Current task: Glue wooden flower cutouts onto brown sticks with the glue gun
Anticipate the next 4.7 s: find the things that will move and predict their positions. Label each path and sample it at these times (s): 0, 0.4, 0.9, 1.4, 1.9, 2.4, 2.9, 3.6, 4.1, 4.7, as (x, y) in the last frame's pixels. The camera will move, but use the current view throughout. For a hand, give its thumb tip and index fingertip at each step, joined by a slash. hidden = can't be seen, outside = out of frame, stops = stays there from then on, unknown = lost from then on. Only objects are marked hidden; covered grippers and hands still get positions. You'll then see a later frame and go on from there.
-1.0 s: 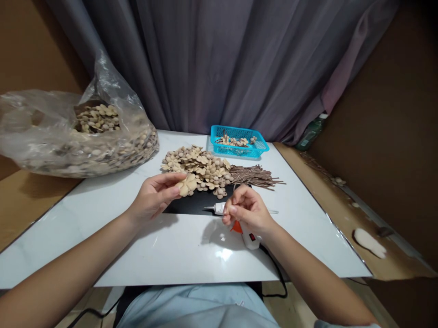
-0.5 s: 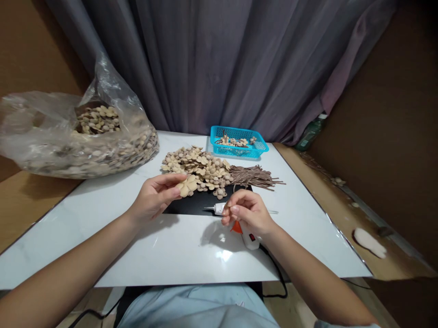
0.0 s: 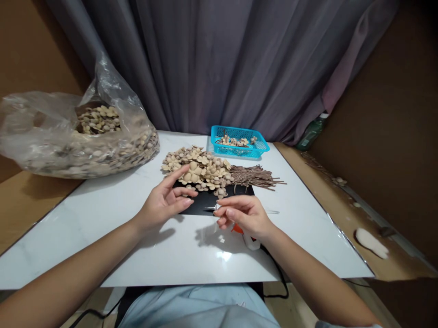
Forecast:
wooden flower cutout: (188, 189) (188, 190) (188, 190) (189, 189) (197, 189) (197, 194) (200, 215) stops
brown stick strip: hidden hidden hidden hidden (245, 174) (235, 184) (221, 201) (196, 197) (197, 192) (203, 185)
left hand: (192, 201)/(188, 166) (189, 196)/(186, 166) (186, 194)/(185, 165) (187, 191)/(192, 172) (189, 187)/(195, 181) (193, 191)/(194, 175) (195, 210)/(198, 213) (201, 211)/(200, 218) (201, 209)/(201, 213) (198, 209)/(199, 213)
right hand: (227, 212)/(219, 203) (225, 212)/(223, 214) (237, 263)/(235, 273) (254, 180)/(247, 176) (255, 171)/(253, 170) (243, 180)/(243, 173) (225, 190)/(224, 190) (192, 187)/(195, 192) (192, 187)/(194, 192) (204, 171)/(207, 177)

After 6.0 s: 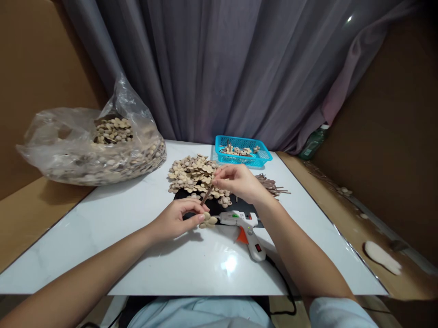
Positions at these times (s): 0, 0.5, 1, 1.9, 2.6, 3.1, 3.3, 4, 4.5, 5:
brown stick strip: (207, 193) (211, 186) (208, 235) (201, 226) (200, 227) (201, 225) (201, 226) (201, 225) (210, 230) (206, 233)
left hand: (206, 217)/(207, 219) (206, 213)/(205, 215) (206, 209)/(205, 210) (207, 211)/(207, 213) (205, 208)/(205, 209) (207, 210)/(206, 211) (207, 211)/(207, 213) (205, 213)/(207, 213) stops
right hand: (211, 182)/(215, 186) (219, 175)/(222, 179) (220, 228)/(218, 226) (211, 227)/(201, 226) (210, 230)/(202, 232) (211, 223)/(202, 223) (211, 221)/(206, 221) (208, 225)/(206, 221) (212, 221)/(206, 224) (208, 224)/(208, 222)

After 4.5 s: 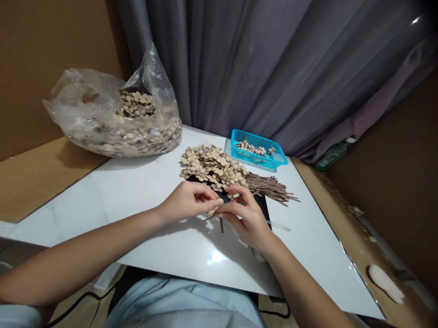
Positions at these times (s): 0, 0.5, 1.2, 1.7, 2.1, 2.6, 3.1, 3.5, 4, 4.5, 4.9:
wooden flower cutout: (217, 206) (216, 208) (227, 196) (229, 199) (228, 201) (226, 203) (227, 206) (226, 206) (222, 206) stops
brown stick strip: (220, 220) (216, 223) (225, 216) (228, 220) (227, 221) (225, 224) (225, 228) (226, 223) (221, 223) (219, 225) (219, 227)
left hand: (220, 202)/(218, 205) (219, 206)/(219, 207) (223, 211)/(220, 201) (222, 210)/(222, 191) (224, 209)/(220, 191) (230, 221)/(223, 195) (227, 226)/(225, 197) (223, 211)/(221, 197) (226, 212)/(224, 204) (223, 215)/(223, 209) (224, 211)/(224, 201)
right hand: (224, 212)/(217, 213) (219, 214)/(220, 212) (229, 197)/(228, 189) (229, 197)/(229, 193) (227, 200)/(227, 196) (227, 200)/(227, 198) (228, 205)/(227, 200) (233, 201)/(221, 197) (229, 206)/(223, 201) (227, 210)/(226, 211) (230, 209)/(228, 210)

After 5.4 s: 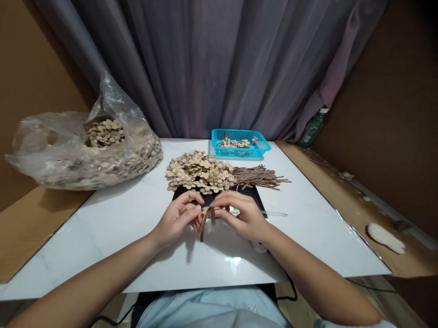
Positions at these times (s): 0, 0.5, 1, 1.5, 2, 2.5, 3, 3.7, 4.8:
wooden flower cutout: (209, 210) (210, 215) (209, 214) (210, 213) (210, 215) (210, 215) (210, 215) (208, 221) (207, 222)
brown stick strip: (206, 220) (209, 200) (204, 195) (209, 194) (208, 195) (207, 197) (208, 198) (211, 207) (206, 204)
left hand: (201, 208)/(201, 205) (208, 210)/(204, 219) (207, 207)/(203, 217) (206, 211)/(204, 208) (206, 211)/(203, 209) (207, 212)/(205, 209) (207, 212)/(206, 212) (201, 218)/(202, 220) (209, 215)/(204, 224)
right hand: (216, 212)/(211, 210) (211, 209)/(212, 208) (209, 209)/(210, 198) (213, 207)/(214, 198) (211, 210)/(215, 194) (212, 209)/(219, 195) (212, 210)/(223, 196) (213, 218)/(223, 203) (206, 216)/(214, 201)

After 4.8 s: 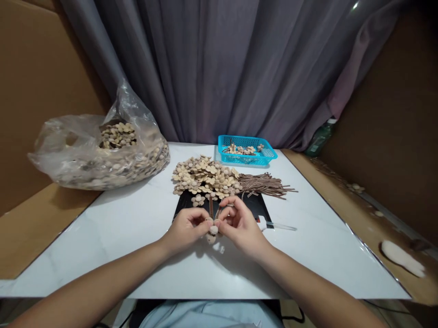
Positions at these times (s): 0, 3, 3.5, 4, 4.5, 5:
wooden flower cutout: (214, 229) (214, 228) (217, 228) (215, 223) (220, 222) (210, 226)
brown stick strip: (214, 210) (223, 256) (221, 245) (215, 200) (222, 200) (212, 207)
left hand: (216, 221)/(210, 230) (198, 234)/(204, 214) (144, 246)/(144, 239) (120, 228)/(143, 211) (219, 213)/(214, 220) (199, 195)/(196, 188)
right hand: (214, 222)/(222, 208) (231, 237)/(222, 238) (229, 234)/(226, 231) (223, 218)/(219, 213) (225, 213)/(223, 215) (216, 220)/(215, 222)

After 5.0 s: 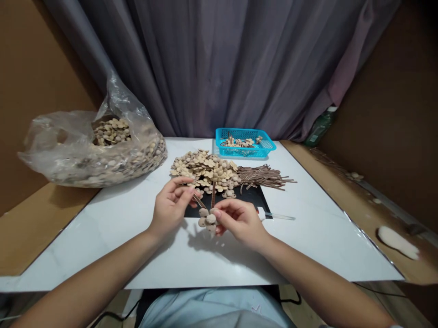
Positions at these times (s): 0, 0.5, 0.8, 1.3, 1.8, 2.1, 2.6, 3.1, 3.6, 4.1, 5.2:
white hot glue gun: (257, 222) (257, 222) (257, 222) (257, 222) (257, 222) (252, 218) (269, 188) (260, 196) (252, 215) (249, 216) (248, 218)
wooden flower cutout: (207, 219) (212, 212) (212, 209) (214, 206) hidden hidden hidden hidden hidden hidden hidden
brown stick strip: (209, 200) (213, 193) (215, 192) (219, 183) hidden hidden hidden hidden hidden hidden hidden
wooden flower cutout: (197, 193) (197, 193) (197, 193) (197, 193) (197, 193) (198, 194) (198, 195) (206, 197) (204, 199) (207, 202) (206, 203)
left hand: (196, 189)/(192, 182) (212, 226)/(209, 216) (207, 213)/(207, 213) (181, 195)/(187, 215) (199, 192)/(200, 197) (198, 196)/(201, 194) (203, 200)/(199, 200) (205, 192)/(208, 195) (207, 194)/(206, 196) (208, 197)/(210, 200) (208, 198)/(210, 202)
right hand: (213, 212)/(212, 214) (218, 204)/(217, 207) (218, 206)/(216, 210) (223, 193)/(223, 199) (239, 166)/(243, 172) (249, 228)/(271, 238) (267, 202)/(263, 204) (250, 216)/(245, 208) (245, 228)/(241, 231) (241, 227)/(240, 233) (240, 227)/(241, 235)

